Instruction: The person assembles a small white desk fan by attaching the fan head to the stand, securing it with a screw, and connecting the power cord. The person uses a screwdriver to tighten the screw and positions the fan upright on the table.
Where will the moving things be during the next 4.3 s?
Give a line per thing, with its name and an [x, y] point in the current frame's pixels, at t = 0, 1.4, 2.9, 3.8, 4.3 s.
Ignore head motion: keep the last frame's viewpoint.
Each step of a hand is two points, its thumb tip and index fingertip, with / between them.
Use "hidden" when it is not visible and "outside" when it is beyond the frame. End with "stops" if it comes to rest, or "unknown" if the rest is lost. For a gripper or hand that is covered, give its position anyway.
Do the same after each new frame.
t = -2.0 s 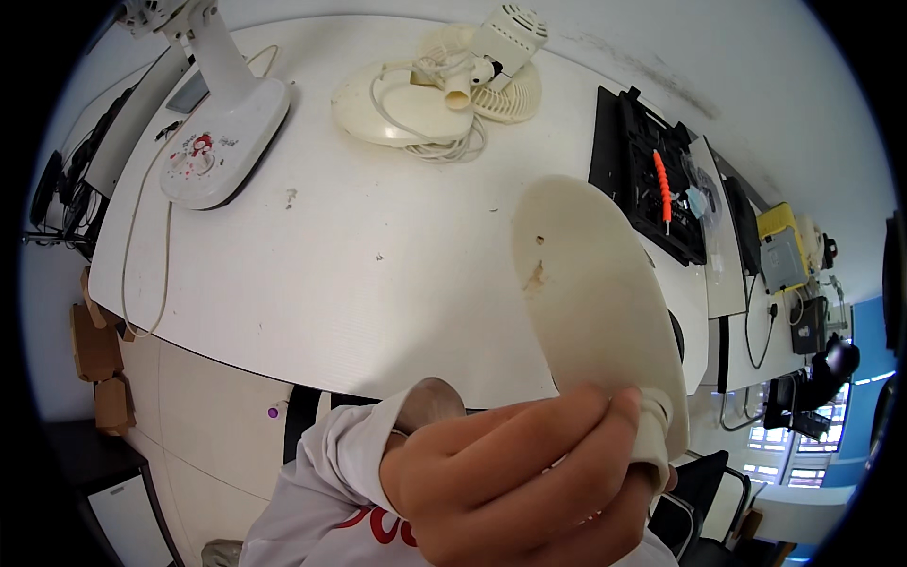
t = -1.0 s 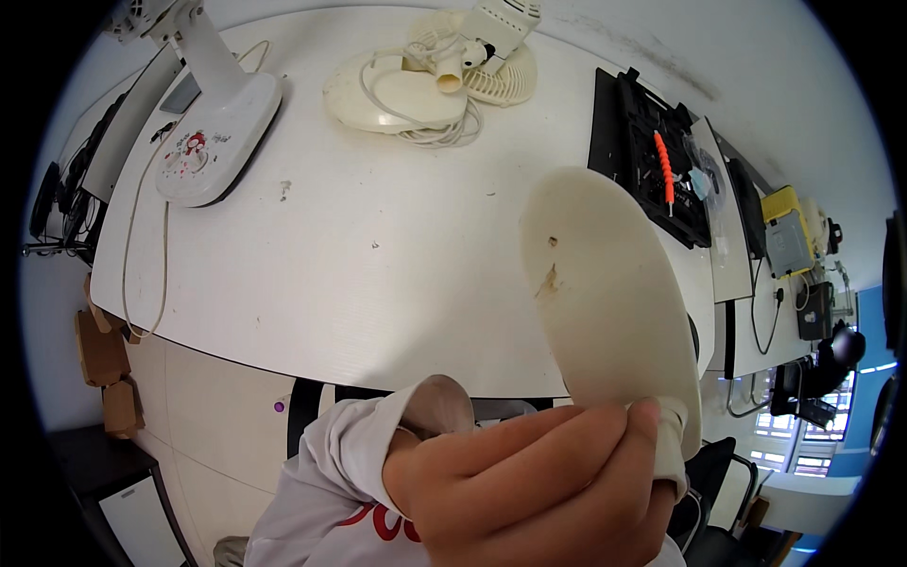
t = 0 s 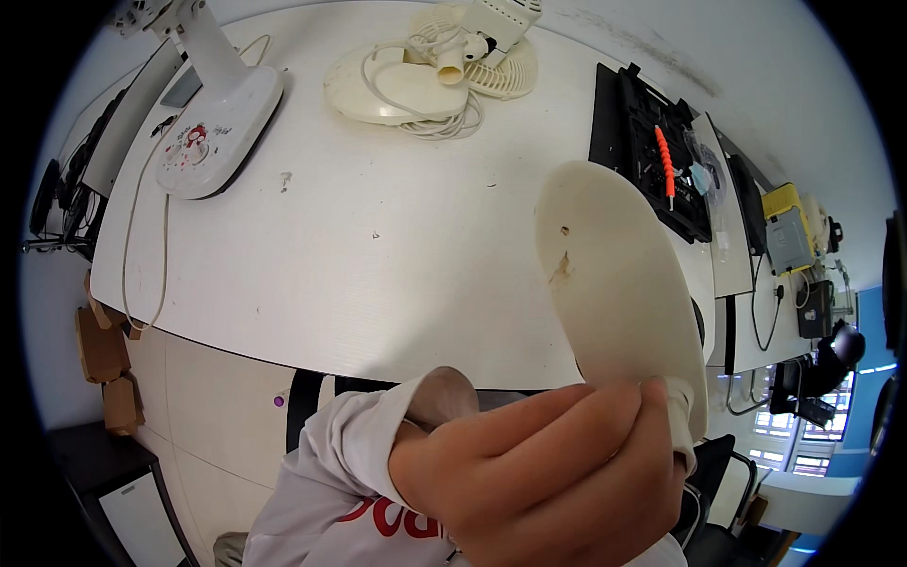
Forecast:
cream fan clamp base with black pivot: [628, 323] [519, 278] [385, 255] [404, 260] [610, 216]
black and yellow screwdriver: hidden [620, 344] [545, 342] [570, 336] hidden
left hand: [659, 432]/[633, 449] [518, 344]/[462, 323] [304, 307]/[316, 291] [355, 322]/[334, 309] [648, 358]/[603, 333]
right hand: [675, 348]/[654, 326] [667, 354]/[655, 312] [596, 376]/[618, 322] [629, 353]/[632, 310] [680, 323]/[670, 291]

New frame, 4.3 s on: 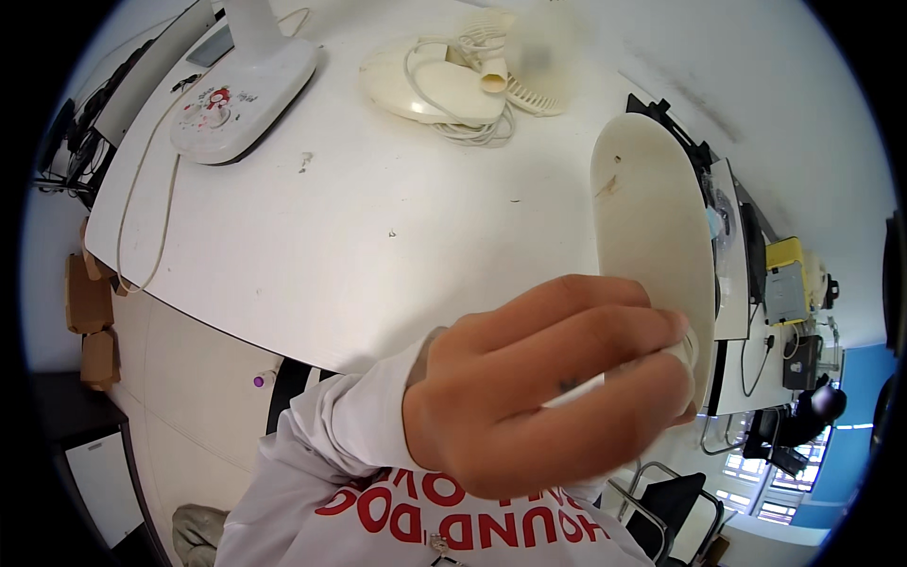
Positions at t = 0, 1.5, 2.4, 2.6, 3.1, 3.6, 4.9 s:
cream fan clamp base with black pivot: [655, 262] [422, 198] [375, 214] [354, 235] [333, 266] [301, 255] [385, 225]
black and yellow screwdriver: hidden [571, 314] [506, 351] [511, 367] [519, 400] [509, 413] [614, 369]
left hand: [663, 399]/[641, 377] [304, 201]/[277, 147] [205, 280]/[220, 208] [176, 308]/[195, 255] [153, 329]/[185, 290] [145, 319]/[168, 269] [437, 298]/[420, 268]
right hand: [679, 363]/[672, 330] [614, 363]/[631, 335] [576, 390]/[557, 348] [555, 410]/[561, 360] [542, 437]/[567, 437] [542, 469]/[578, 418] [683, 383]/[666, 364]

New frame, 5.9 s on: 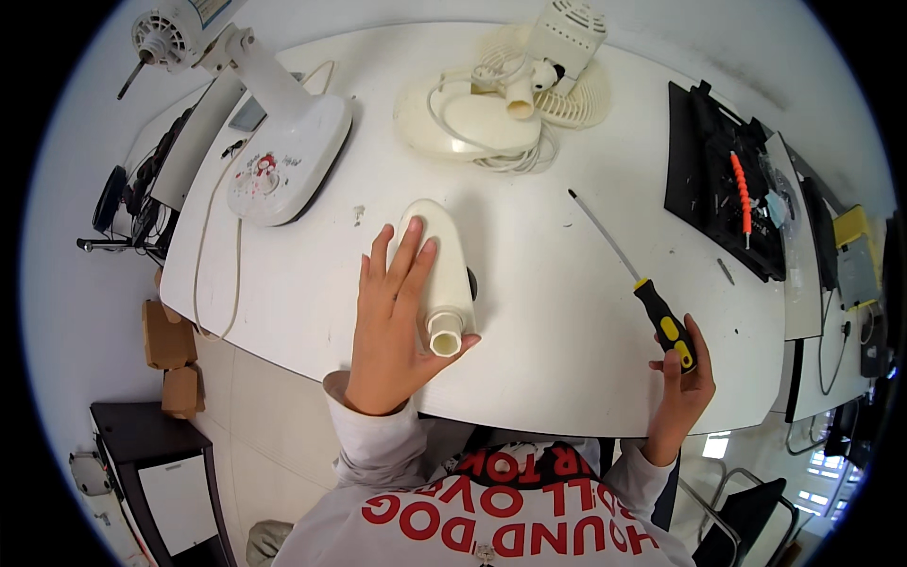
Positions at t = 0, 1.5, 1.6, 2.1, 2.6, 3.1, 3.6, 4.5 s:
cream fan clamp base with black pivot: [441, 274] [437, 272] [432, 273] [417, 286] [423, 278] [425, 283] [422, 280] [427, 257]
cream fan head with cord: [557, 71] [557, 71] [557, 71] [557, 71] [557, 71] [558, 63] [556, 66] [541, 48]
left hand: [477, 336]/[435, 238] [446, 345]/[450, 275] [435, 353]/[451, 287] [457, 336]/[463, 305] [479, 316]/[483, 283] [491, 315]/[488, 277] [496, 311]/[489, 274] [502, 269]/[487, 237]
right hand: [670, 344]/[686, 318] [657, 346]/[675, 317] [661, 344]/[678, 316] [670, 341]/[686, 301] [610, 54]/[629, 57] [558, 27]/[600, 17] [566, 24]/[597, 16] [556, 19]/outside

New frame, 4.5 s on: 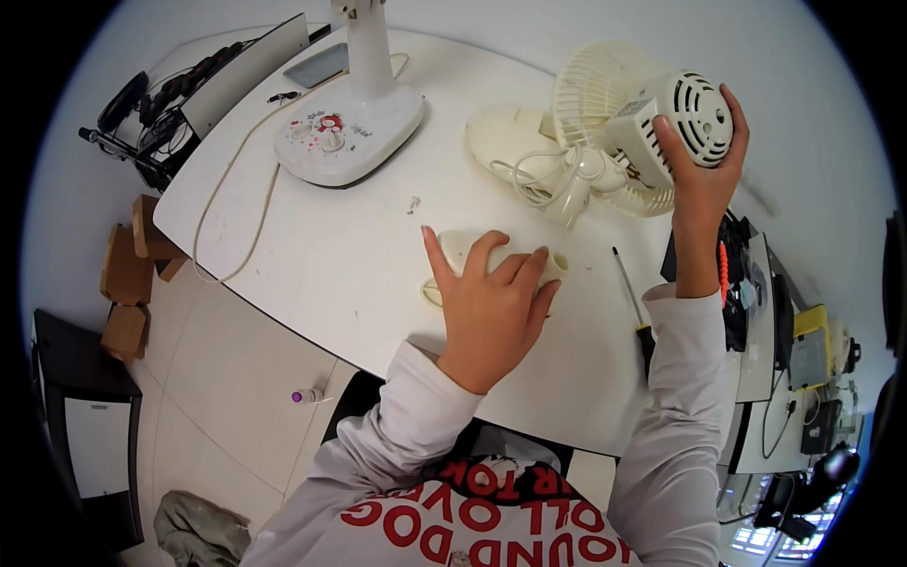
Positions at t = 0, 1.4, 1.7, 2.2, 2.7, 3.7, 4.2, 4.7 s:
cream fan clamp base with black pivot: [485, 261] [482, 268] [492, 287] [519, 347] [534, 339] stops
cream fan head with cord: [641, 133] [685, 245] [678, 233] [647, 206] [656, 197] [650, 204] [639, 208] [613, 210]
left hand: [547, 288]/[544, 258] [537, 287]/[535, 256] [492, 303]/[481, 250] [550, 368]/[525, 333] [562, 381]/[552, 359] [565, 376]/[559, 374] [564, 378]/[561, 372] [573, 381]/[566, 380]
right hand: [659, 118]/[717, 91] [653, 270]/[759, 276] [661, 270]/[758, 270] [702, 243]/[758, 230] [709, 239]/[737, 211] [714, 262]/[702, 229] [676, 269]/[656, 248] [598, 291]/[599, 267]

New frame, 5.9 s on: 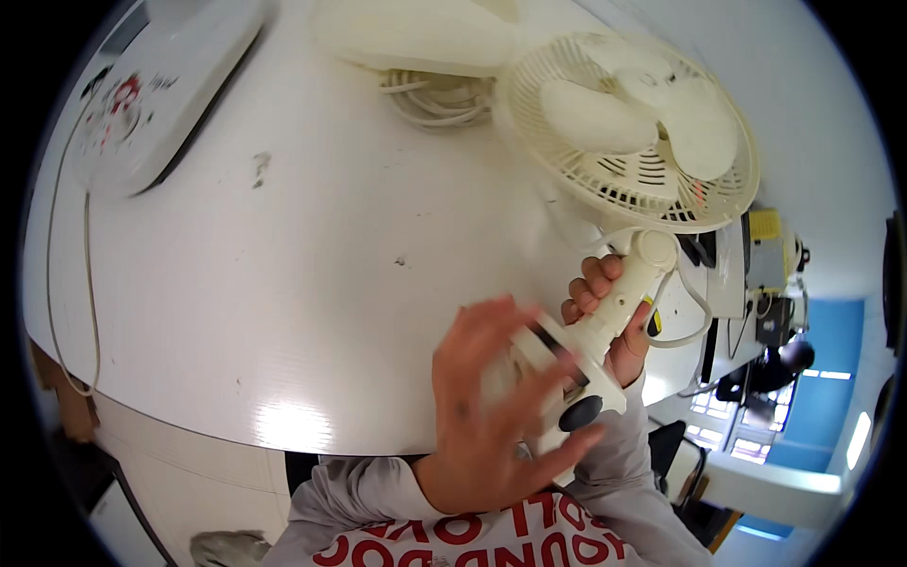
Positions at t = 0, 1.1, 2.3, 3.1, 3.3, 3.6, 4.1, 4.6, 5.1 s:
cream fan clamp base with black pivot: [571, 386] [569, 397] [570, 416] [563, 444] [559, 430] [563, 427] [569, 414] [565, 418] [574, 446]
cream fan head with cord: [635, 139] [622, 163] [613, 164] [617, 150] [609, 156] [608, 157] [606, 169] [601, 172] [584, 202]
left hand: [589, 426]/[573, 366] [558, 402]/[538, 330] [569, 413]/[549, 356] [548, 434]/[536, 370] [513, 382]/[526, 348] [512, 381]/[523, 344] [514, 367]/[530, 334] [516, 375]/[523, 336] [527, 432]/[527, 378]
right hand: [659, 313]/[604, 263] [649, 340]/[589, 283] [655, 316]/[598, 274] [671, 298]/[607, 261] [656, 308]/[590, 266] [648, 316]/[583, 269] [631, 344]/[581, 290] [625, 349]/[570, 305] [607, 392]/[581, 359]

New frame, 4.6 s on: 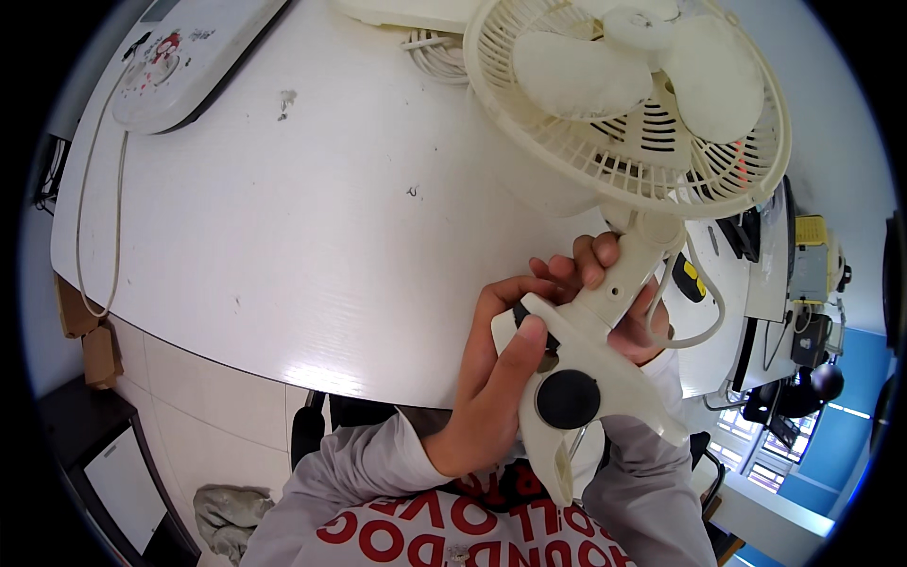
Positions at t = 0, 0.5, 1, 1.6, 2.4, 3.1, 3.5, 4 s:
cream fan clamp base with black pivot: [581, 380] [588, 417] [601, 411] [587, 407] [597, 368] [662, 225] [671, 223] [675, 259]
cream fan head with cord: [631, 111] [615, 144] [621, 148] [595, 92] [700, 60] [699, 46] [685, 27] [659, 30]
left hand: [529, 316]/[546, 286] [537, 391]/[547, 336] [583, 422]/[584, 323] [560, 385]/[558, 293] [567, 333]/[600, 217] [577, 134]/[632, 143] [594, 150]/[624, 155] [598, 162]/[634, 151]
right hand: [656, 308]/[598, 254] [633, 360]/[606, 314] [648, 364]/[623, 324] [649, 309]/[638, 252] [669, 180]/[679, 152] [534, 268]/[530, 222] [303, 103]/[290, 72] [579, 320]/[565, 302]

